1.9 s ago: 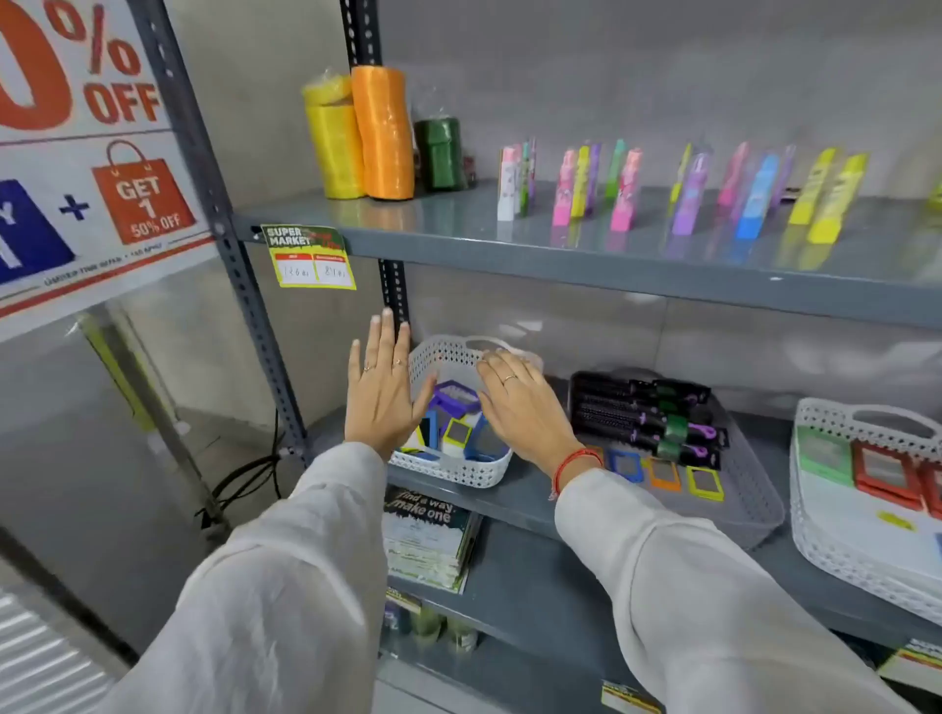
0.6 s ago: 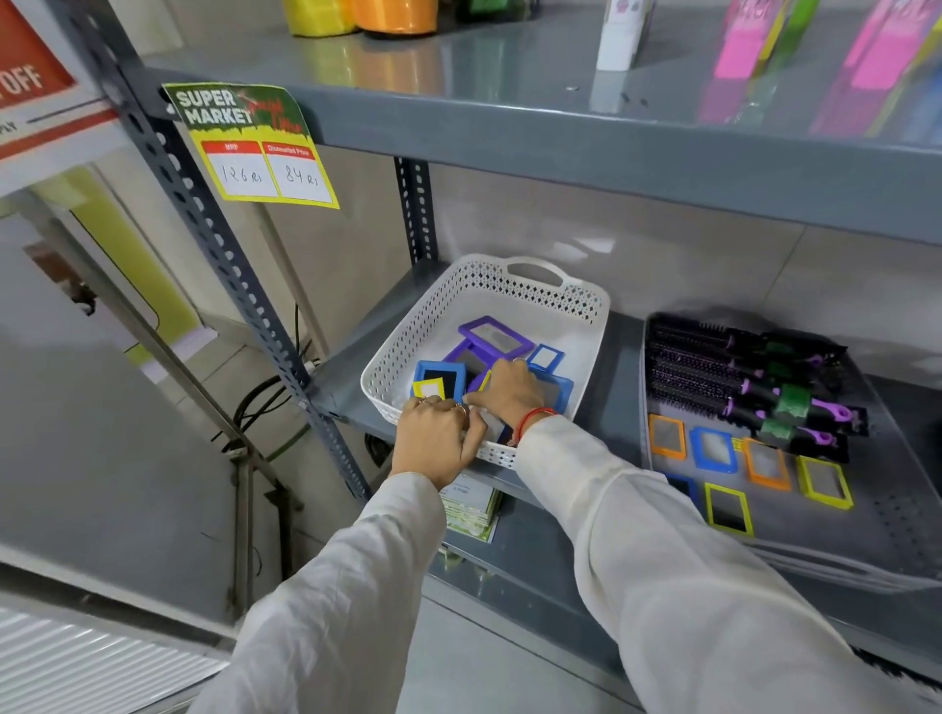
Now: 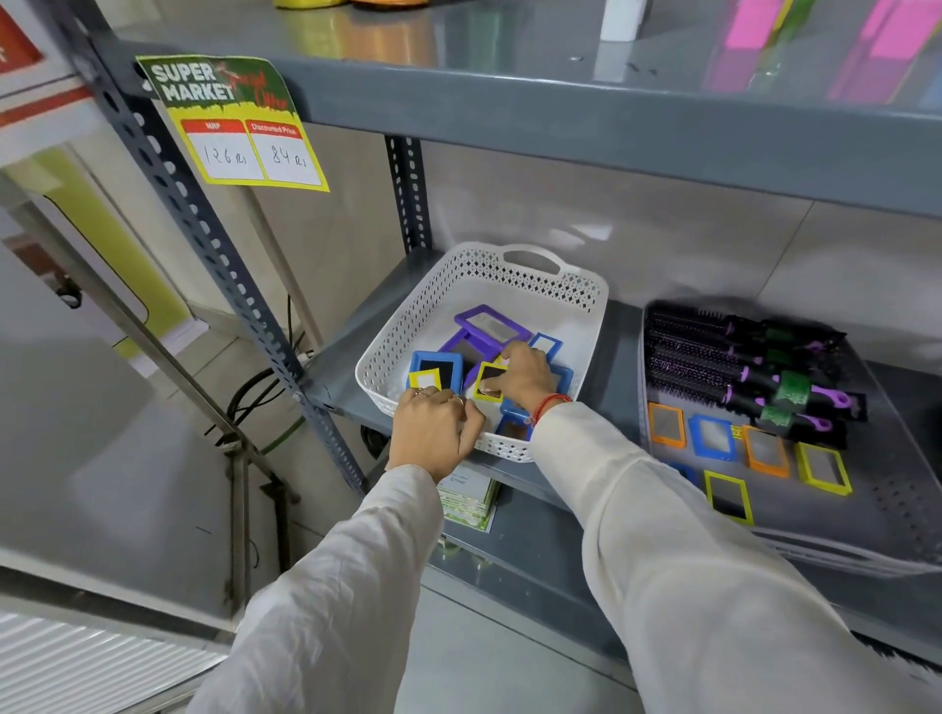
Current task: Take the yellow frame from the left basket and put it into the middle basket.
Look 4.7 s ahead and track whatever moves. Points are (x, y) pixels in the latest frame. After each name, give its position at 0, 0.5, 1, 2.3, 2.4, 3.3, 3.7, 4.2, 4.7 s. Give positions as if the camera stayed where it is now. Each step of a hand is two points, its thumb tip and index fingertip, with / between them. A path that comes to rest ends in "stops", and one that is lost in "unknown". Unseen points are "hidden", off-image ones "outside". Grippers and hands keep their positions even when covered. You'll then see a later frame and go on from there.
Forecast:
small yellow frame: (490, 383) (559, 338) (769, 445) hidden hidden hidden hidden hidden (781, 517)
small yellow frame: (425, 381) (425, 381) (425, 381) (425, 381) (425, 381) (426, 386) (433, 385) (512, 337) (709, 379)
left hand: (467, 399)/(446, 436) (505, 410)/(479, 441) (574, 425)/(529, 449) (561, 415)/(515, 430) (545, 407)/(504, 423) (505, 412)/(483, 447) (504, 412)/(483, 447) (502, 412)/(485, 452) (565, 427)/(529, 461)
right hand: (482, 381)/(503, 362) (562, 326)/(565, 313) (763, 436)/(763, 418) (659, 372)/(663, 370) (629, 350)/(629, 350) (441, 389)/(445, 357) (447, 396)/(437, 369) (520, 334)/(519, 328) (707, 380)/(722, 361)

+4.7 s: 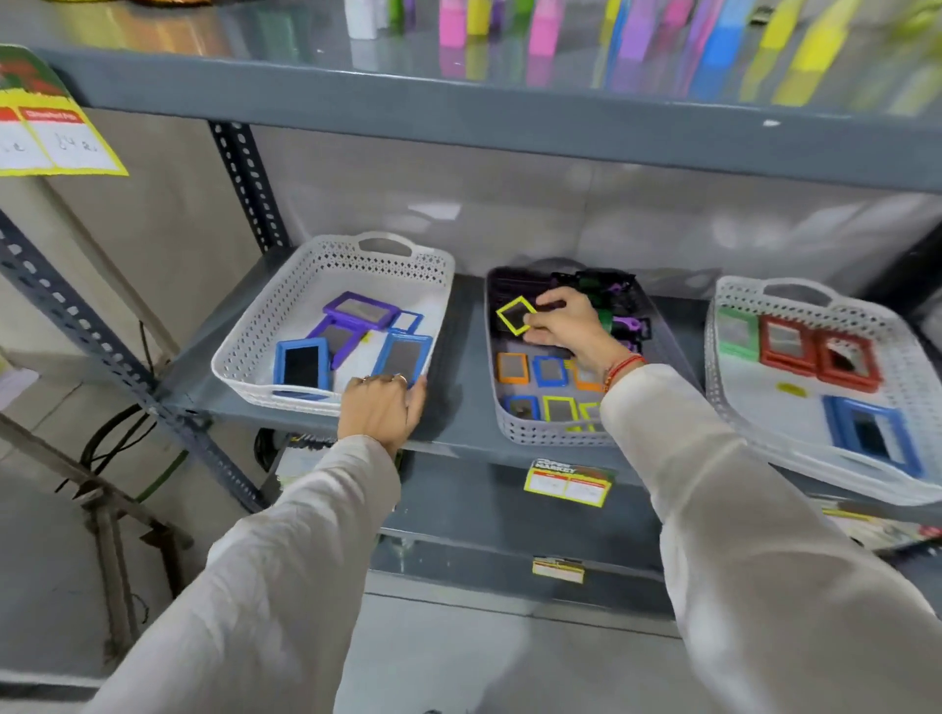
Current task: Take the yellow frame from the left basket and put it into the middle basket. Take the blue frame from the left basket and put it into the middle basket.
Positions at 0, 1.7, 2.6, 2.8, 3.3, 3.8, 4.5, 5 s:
small yellow frame: (517, 315) (602, 414) hidden hidden hidden hidden (607, 413) (607, 413)
small blue frame: (405, 321) (405, 321) (405, 321) (399, 323) (402, 318) (431, 304) (647, 388) (639, 409)
left hand: (418, 379)/(394, 417) (418, 380)/(391, 408) (386, 379)/(364, 415) (387, 379)/(369, 411) (387, 380)/(366, 411) (394, 378)/(370, 415) (420, 378)/(407, 391) (420, 379)/(407, 393)
right hand: (526, 321)/(534, 304) (583, 418)/(599, 399) (413, 318)/(414, 310) (405, 319)/(409, 310) (401, 322)/(407, 304) (445, 309)/(449, 295) (656, 397)/(650, 388) (675, 400)/(655, 415)

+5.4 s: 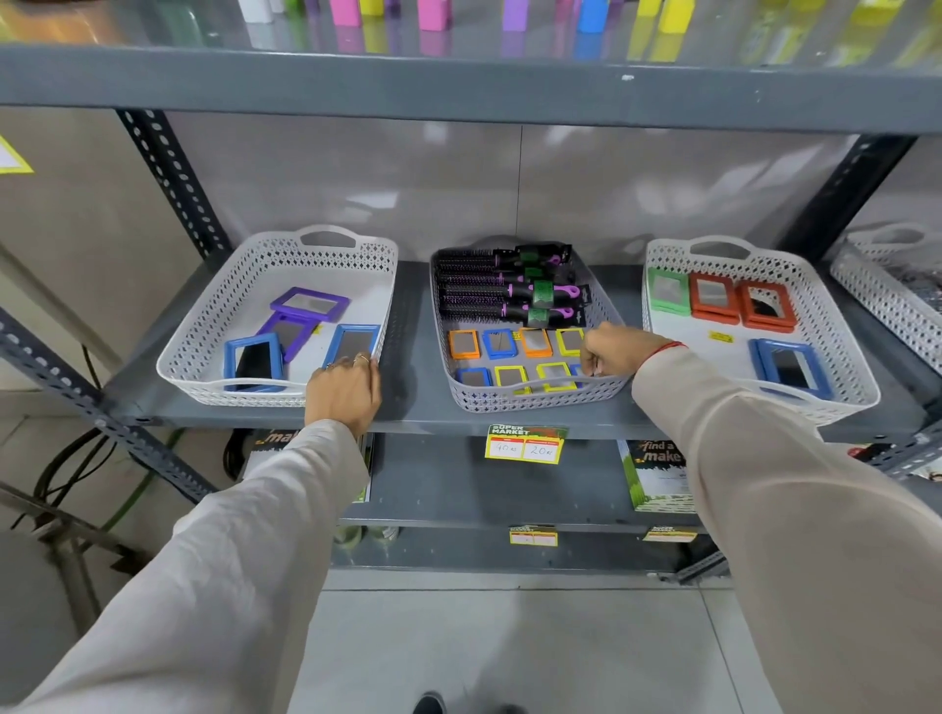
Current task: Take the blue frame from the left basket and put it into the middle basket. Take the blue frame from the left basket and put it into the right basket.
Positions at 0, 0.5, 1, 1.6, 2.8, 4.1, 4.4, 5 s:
small blue frame: hidden hidden (333, 374) (337, 370) (579, 342) hidden hidden (587, 370)
left hand: (373, 363)/(361, 376) (366, 361)/(345, 380) (332, 390)/(292, 389) (332, 385)/(294, 390) (412, 356)/(382, 335) (363, 349)/(345, 351) (315, 361)/(300, 396) (312, 359)/(294, 400)
right hand: (602, 363)/(591, 374) (536, 313)/(531, 311) (350, 348)/(340, 347) (345, 387)/(325, 379) (584, 334)/(594, 334) (510, 279)/(512, 263) (397, 297)/(396, 290) unknown

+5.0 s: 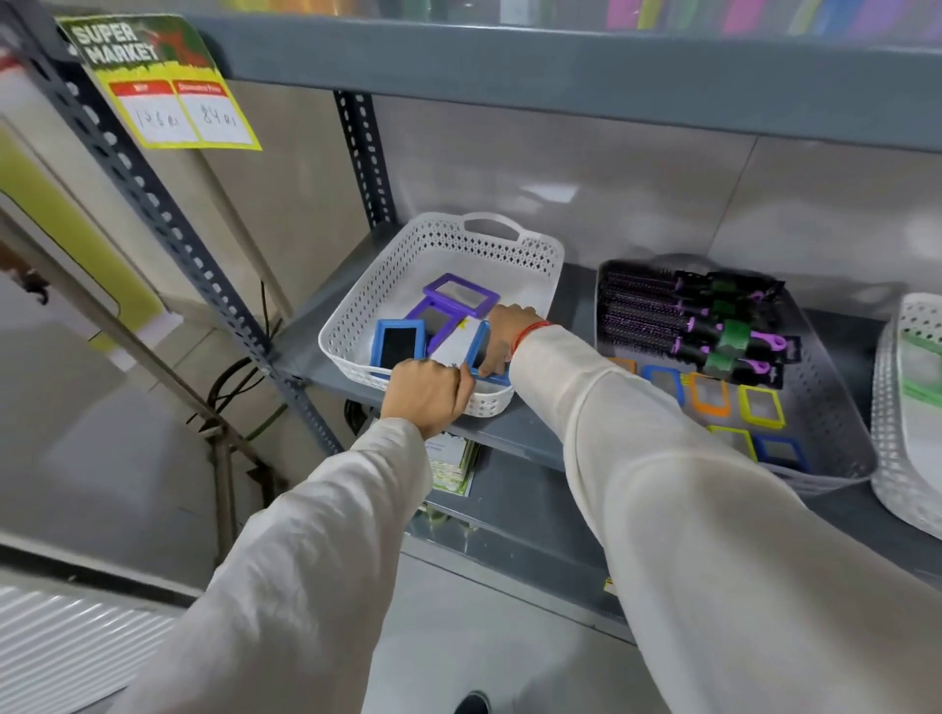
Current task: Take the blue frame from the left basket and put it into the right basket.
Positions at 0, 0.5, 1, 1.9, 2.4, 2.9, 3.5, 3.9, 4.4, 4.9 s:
large blue frame: (492, 354) (486, 347) (556, 286) outside outside outside outside hidden hidden hidden
left hand: (459, 364)/(433, 402) (462, 364)/(437, 397) (474, 360)/(450, 391) (836, 379)/(802, 334) outside (896, 421)/(916, 379) (906, 424)/(921, 377) (817, 333)/(805, 293) (482, 317)/(470, 306) (419, 341)/(411, 376)

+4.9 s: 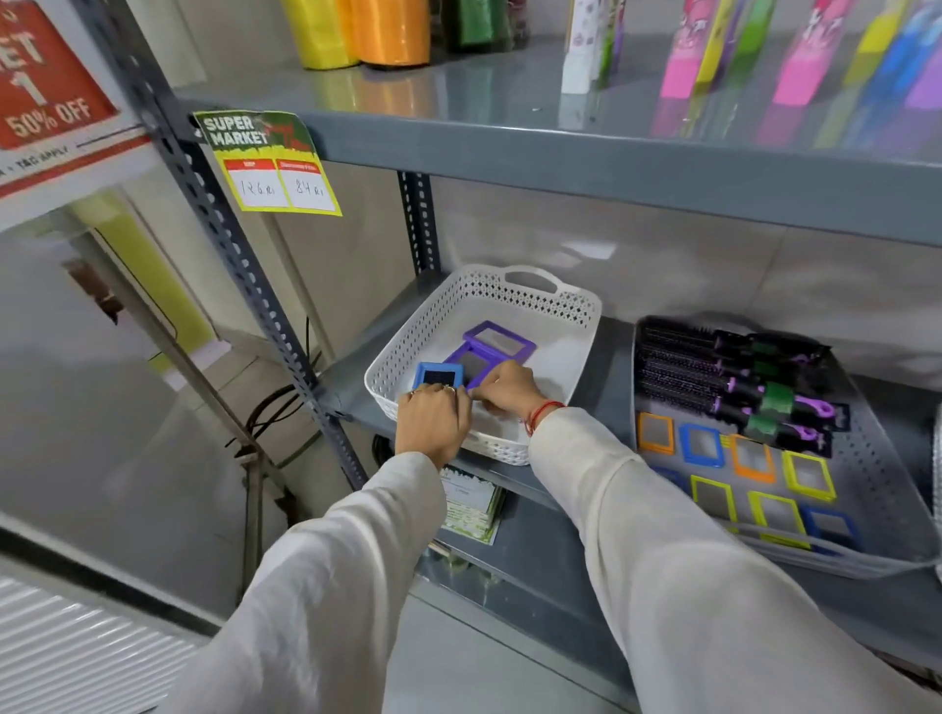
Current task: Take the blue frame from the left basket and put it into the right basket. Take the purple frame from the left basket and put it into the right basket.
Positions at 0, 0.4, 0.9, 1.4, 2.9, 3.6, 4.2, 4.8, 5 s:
large blue frame: (437, 380) (439, 381) (500, 354) (800, 354) outside outside hidden hidden hidden
left hand: (459, 386)/(449, 419) (459, 392)/(450, 421) (471, 373)/(453, 406) (687, 336)/(658, 355) outside outside (913, 421)/(885, 374) (502, 365)/(486, 373) (488, 389)/(474, 401)
right hand: (467, 394)/(481, 401) (457, 398)/(470, 400) (518, 354)/(519, 368) (814, 359)/(817, 364) outside outside outside (567, 348)/(571, 345) (523, 358)/(526, 355)

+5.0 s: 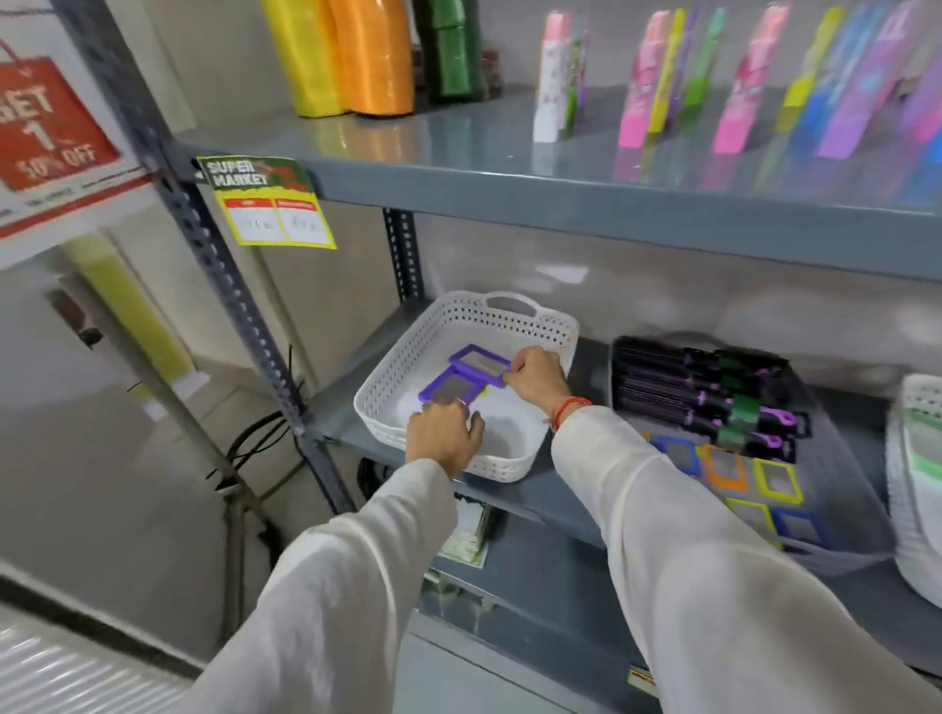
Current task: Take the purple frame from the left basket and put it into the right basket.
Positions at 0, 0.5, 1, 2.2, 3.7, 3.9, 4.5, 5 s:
purple frame: (483, 364) (479, 359) (489, 361) outside outside outside outside hidden
left hand: (476, 408)/(462, 421) (467, 419)/(454, 455) (475, 413)/(456, 436) outside (938, 486)/(918, 452) (885, 412)/(851, 392) (501, 370)/(491, 356) (468, 394)/(462, 390)
right hand: (508, 378)/(511, 376) (476, 376)/(504, 366) (491, 363)/(493, 364) outside outside outside (565, 366)/(564, 365) (474, 376)/(481, 361)

